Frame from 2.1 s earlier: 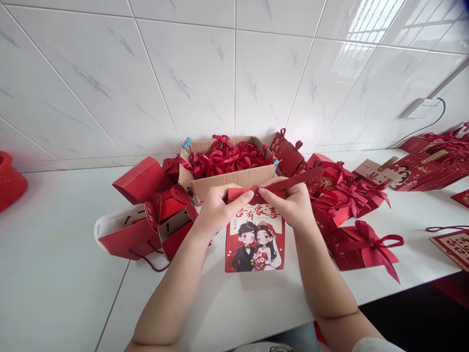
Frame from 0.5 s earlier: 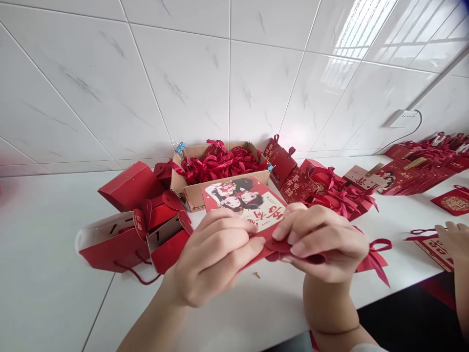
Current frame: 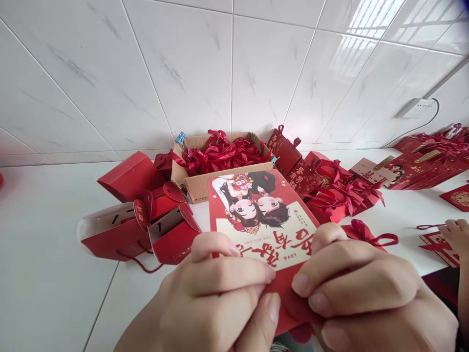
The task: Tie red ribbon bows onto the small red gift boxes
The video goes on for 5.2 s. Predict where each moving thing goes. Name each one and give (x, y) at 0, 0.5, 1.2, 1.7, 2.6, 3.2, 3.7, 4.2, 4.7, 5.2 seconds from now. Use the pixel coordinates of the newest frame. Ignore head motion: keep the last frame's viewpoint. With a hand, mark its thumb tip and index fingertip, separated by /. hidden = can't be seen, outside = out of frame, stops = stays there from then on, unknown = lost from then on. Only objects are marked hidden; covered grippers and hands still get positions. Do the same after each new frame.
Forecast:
red gift box with cartoon wedding couple: (253, 209) (258, 217) (248, 229) (251, 228) (219, 217) (228, 237) (233, 240) (232, 241) (230, 237) (232, 226)
small gold fastener pin: (259, 268) (259, 268) (259, 268) (259, 268) (270, 244) (288, 205) (228, 204) (227, 200) (225, 203) (224, 211)

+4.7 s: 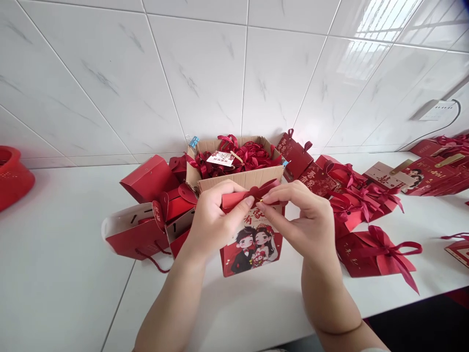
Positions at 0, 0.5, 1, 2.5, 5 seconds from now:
red gift box with cartoon wedding couple: (251, 238) (254, 226) (257, 225) (262, 210) (283, 243)
small gold fastener pin: (259, 202) (263, 209) (267, 211) hidden hidden
left hand: (255, 197)/(249, 207) (253, 208)/(252, 216) (253, 213)/(254, 218) (261, 247)/(273, 248) (287, 270)/(292, 264)
right hand: (265, 205)/(264, 210) (267, 216)/(269, 220) (270, 220)/(274, 225) (287, 253)/(310, 208) (303, 273)/(325, 260)

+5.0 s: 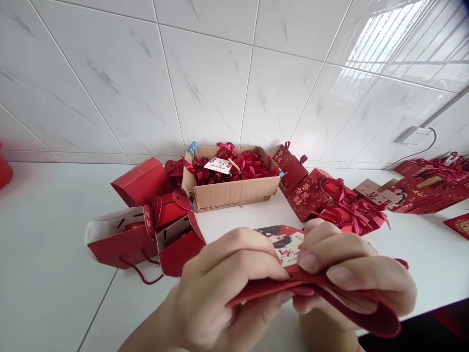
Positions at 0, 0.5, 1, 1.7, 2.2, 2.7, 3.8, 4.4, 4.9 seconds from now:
red gift box with cartoon wedding couple: (284, 259) (280, 244) (284, 236) (285, 234) (287, 232) (286, 233) (287, 229) (263, 221) (258, 226)
left hand: (288, 288)/(294, 282) (301, 302)/(304, 274) (293, 285)/(306, 258) (291, 280)/(299, 258) (294, 282)/(305, 262) (292, 283)/(308, 267) (271, 245)/(286, 240) (259, 205)/(259, 207) (256, 200)/(254, 203)
right hand: (304, 292)/(327, 279) (311, 274)/(315, 265) (347, 271)/(317, 275) (352, 281)/(318, 277) (361, 283)/(320, 282) (351, 282)/(317, 281) (284, 253)/(301, 243) (264, 209)/(279, 201) (263, 202)/(270, 184)

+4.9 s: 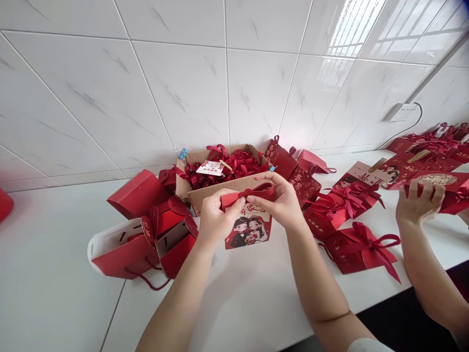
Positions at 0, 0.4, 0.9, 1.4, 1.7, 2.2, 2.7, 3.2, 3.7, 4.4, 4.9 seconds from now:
red gift box with cartoon wedding couple: (248, 222) (246, 218) (252, 232) (251, 234) (250, 228) (250, 230) (251, 226) (316, 248) (322, 238) (328, 208) (328, 210)
red gift box with tied ribbon bow: (358, 250) (358, 250) (358, 250) (358, 250) (358, 250) (358, 250) (358, 250) (358, 250) (377, 246) (380, 217) (373, 219)
left hand: (244, 198)/(243, 200) (241, 195)/(239, 198) (254, 204)/(251, 200) (251, 203)/(245, 193) (248, 199)/(241, 190) (251, 203)/(245, 191) (250, 201)/(244, 190) (246, 225)/(246, 203) (246, 226)/(244, 208) (229, 231)/(228, 207) unknown
right hand: (249, 199)/(255, 181) (251, 196)/(251, 183) (255, 191)/(255, 191) (255, 190)/(252, 195) (250, 196)/(250, 193) (253, 191)/(253, 196) (268, 231)/(262, 199) (324, 264)/(336, 252) (312, 253)/(359, 242) (325, 216)/(358, 202) (222, 248)/(219, 211)

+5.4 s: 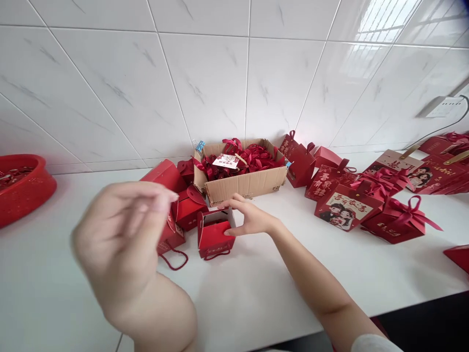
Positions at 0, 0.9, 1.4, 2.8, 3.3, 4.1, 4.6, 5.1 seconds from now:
small red gift box with cord handle: (215, 235) (247, 217) (253, 222) stops
left hand: (183, 193)/(181, 192) (248, 221)/(243, 201) (252, 236)/(251, 203) (252, 235)/(250, 204) (256, 219)/(256, 214) (257, 221)/(255, 219) (257, 222)/(255, 216) (258, 221)/(256, 214)
right hand: (227, 236)/(217, 209) (242, 221)/(240, 198) (270, 184)/(264, 175) unknown

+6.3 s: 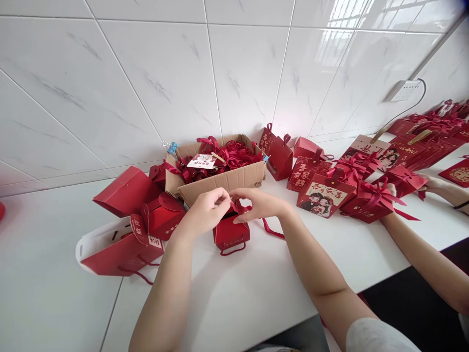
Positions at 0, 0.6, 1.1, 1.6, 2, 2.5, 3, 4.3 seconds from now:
red satin ribbon: (267, 227) (256, 232) (252, 230) (257, 236) (257, 237) (257, 235) (256, 235) (197, 195)
left hand: (231, 199)/(227, 209) (218, 192)/(219, 201) (228, 225)/(221, 208) (219, 221)/(216, 210) (220, 221)/(216, 212) (223, 223)/(218, 214) (217, 206)/(211, 216) (148, 188)/(157, 183)
right hand: (236, 224)/(225, 202) (235, 210)/(231, 200) (229, 195)/(233, 204) (230, 212)/(239, 217) (229, 212)/(238, 218) (227, 211)/(235, 217) (226, 213)/(231, 213) (249, 228)/(251, 221)

